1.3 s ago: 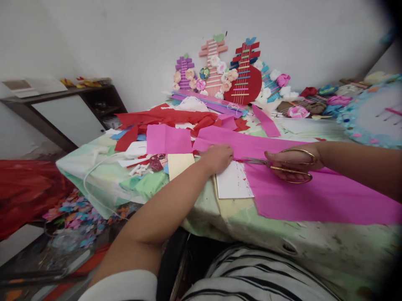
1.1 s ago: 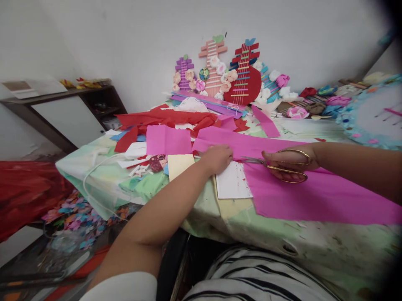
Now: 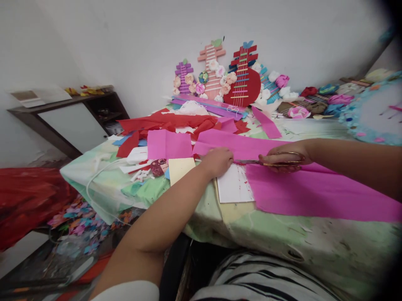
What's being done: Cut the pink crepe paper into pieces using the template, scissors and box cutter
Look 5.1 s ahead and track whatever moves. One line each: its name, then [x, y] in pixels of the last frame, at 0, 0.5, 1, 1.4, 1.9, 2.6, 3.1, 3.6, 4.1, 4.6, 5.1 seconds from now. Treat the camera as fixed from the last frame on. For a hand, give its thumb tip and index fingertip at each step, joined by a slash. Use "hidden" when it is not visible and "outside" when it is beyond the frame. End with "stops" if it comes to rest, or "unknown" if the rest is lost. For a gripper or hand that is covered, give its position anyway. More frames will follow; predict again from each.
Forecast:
gold-handled scissors: [263, 163] [261, 163] [267, 150] [264, 160] [256, 157] [257, 156] [254, 155] [253, 158] [253, 157] [254, 155] [266, 134]
large pink crepe paper sheet: [295, 184] [293, 183] [296, 181] [297, 182] [290, 181] [289, 179] [289, 180] [286, 182] [286, 182] [284, 180] [293, 180]
right hand: [260, 158]/[277, 172] [256, 160]/[275, 169] [262, 159]/[279, 157] [265, 172]/[280, 163] [257, 168]/[268, 160] [267, 154]/[270, 154] [263, 155]/[265, 152] [264, 155]/[264, 156] [257, 158]/[263, 154] [254, 160]/[266, 155] [269, 122]/[264, 149]

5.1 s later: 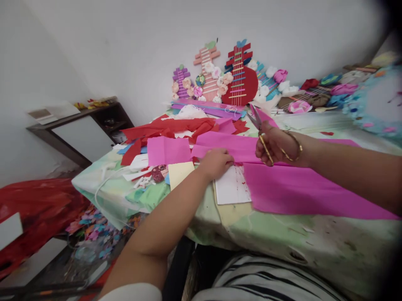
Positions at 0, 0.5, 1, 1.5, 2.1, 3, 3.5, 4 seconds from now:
gold-handled scissors: [261, 134] [250, 137] [252, 144] [233, 148] [238, 144] [249, 153] [240, 153] [241, 153]
left hand: [233, 163]/[233, 164] [232, 158]/[231, 163] [225, 158]/[230, 151] [225, 159]/[230, 152] [225, 158]/[228, 159] [224, 151]/[224, 154] stops
right hand: [263, 122]/[260, 148] [247, 128]/[248, 148] [246, 155]/[255, 152] [235, 155]/[239, 154] [235, 151]/[246, 151] [247, 161]/[262, 157] [238, 163]/[254, 157] [241, 162]/[254, 156]

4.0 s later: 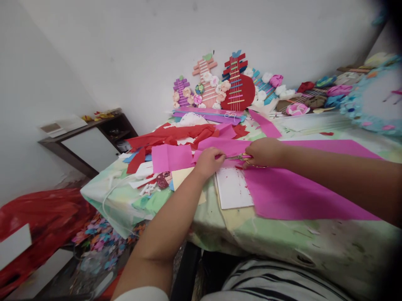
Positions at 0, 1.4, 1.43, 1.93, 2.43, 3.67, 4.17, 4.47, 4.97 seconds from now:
gold-handled scissors: [242, 157] [240, 157] [239, 157] [226, 155] [227, 156] hidden hidden hidden [304, 153]
large pink crepe paper sheet: [292, 180] [289, 181] [289, 181] [288, 182] [288, 183] [311, 179] [311, 179] [311, 179] [298, 180]
left hand: [224, 156]/[226, 158] [218, 148]/[218, 148] [218, 148]/[218, 148] [217, 146]/[215, 146] [203, 138]/[203, 141] [162, 109]/[171, 127] [270, 120]/[271, 111] [253, 114]/[252, 113] [221, 162]/[220, 157]
right hand: [243, 166]/[255, 160] [239, 165]/[252, 158] [238, 165]/[251, 158] [223, 166]/[236, 158] [228, 166]/[240, 157] unknown

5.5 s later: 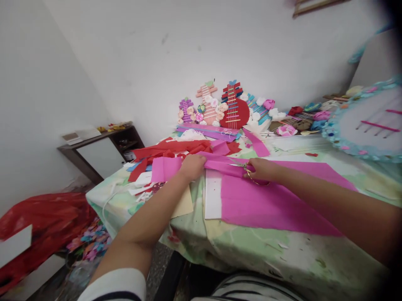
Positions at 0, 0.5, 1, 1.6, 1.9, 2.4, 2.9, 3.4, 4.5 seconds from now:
gold-handled scissors: [246, 167] [243, 164] [246, 158] [235, 158] [227, 153] [221, 154] [221, 173] [220, 158] [210, 201]
large pink crepe paper sheet: [273, 192] [265, 190] [272, 198] [262, 194] [255, 190] [252, 193] [260, 197] [254, 195] [260, 196]
left hand: [202, 165]/[203, 166] [197, 163]/[199, 160] [246, 236]/[237, 203] [222, 228]/[223, 224] [213, 224]/[217, 219] [224, 236]/[218, 231] [236, 250]/[230, 220] [213, 223]/[214, 211] [202, 187]/[202, 189]
right hand: [246, 175]/[252, 173] [249, 170]/[248, 169] [247, 164]/[250, 163] [237, 165]/[240, 163] [229, 160]/[231, 158] [223, 157]/[224, 157] [217, 180]/[225, 176] [213, 160]/[220, 170] [211, 188]/[207, 215]

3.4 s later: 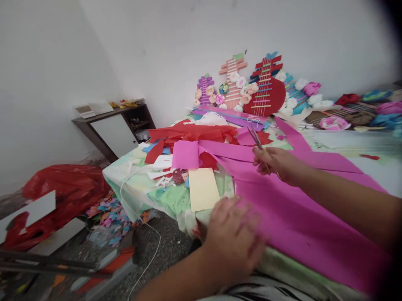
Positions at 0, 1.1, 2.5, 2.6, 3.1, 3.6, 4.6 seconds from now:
gold-handled scissors: [261, 149] [250, 201] [300, 175] [281, 158] [253, 155] [246, 155] [254, 162]
large pink crepe paper sheet: [295, 198] [303, 201] [307, 206] [309, 206] [305, 202] [305, 199] [303, 204]
left hand: [260, 231]/[257, 214] [230, 180]/[229, 182] [233, 179]/[232, 181] [233, 178]/[231, 181] [230, 181]/[235, 175] [236, 214]/[236, 203] [269, 269]/[256, 230]
right hand: [253, 151]/[257, 164] [250, 185]/[248, 218] [301, 161]/[302, 196] [279, 151]/[279, 176] [262, 143]/[251, 154] [255, 140]/[246, 153] [250, 178]/[261, 170]

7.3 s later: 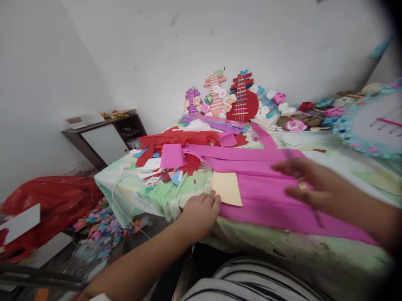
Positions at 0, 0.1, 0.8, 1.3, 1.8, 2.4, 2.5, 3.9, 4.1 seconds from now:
gold-handled scissors: [301, 184] [241, 184] [229, 205] [237, 206] [253, 155] [234, 206] [242, 209] [229, 184] [234, 164]
large pink crepe paper sheet: [273, 186] [273, 183] [258, 180] [263, 181] [267, 186] [266, 181] [266, 181] [260, 184] [261, 186]
pale yellow card template: [227, 188] [227, 188] [224, 189] [226, 183] [235, 153] [225, 186] [226, 183] [227, 189] [231, 189]
left hand: [210, 206]/[217, 198] [213, 208]/[219, 199] [218, 224]/[222, 215] [217, 217]/[219, 214] [222, 215]/[222, 216] [220, 222]/[226, 219] [220, 223]/[223, 220] [219, 227]/[218, 214] [223, 231]/[222, 215]
right hand: [278, 184]/[276, 170] [240, 197]/[241, 186] [233, 213]/[234, 203] [248, 201]/[243, 205] [254, 159]/[257, 160] [239, 198]/[242, 203] [239, 197]/[243, 202] [226, 193]/[234, 189] [230, 175]/[239, 173]

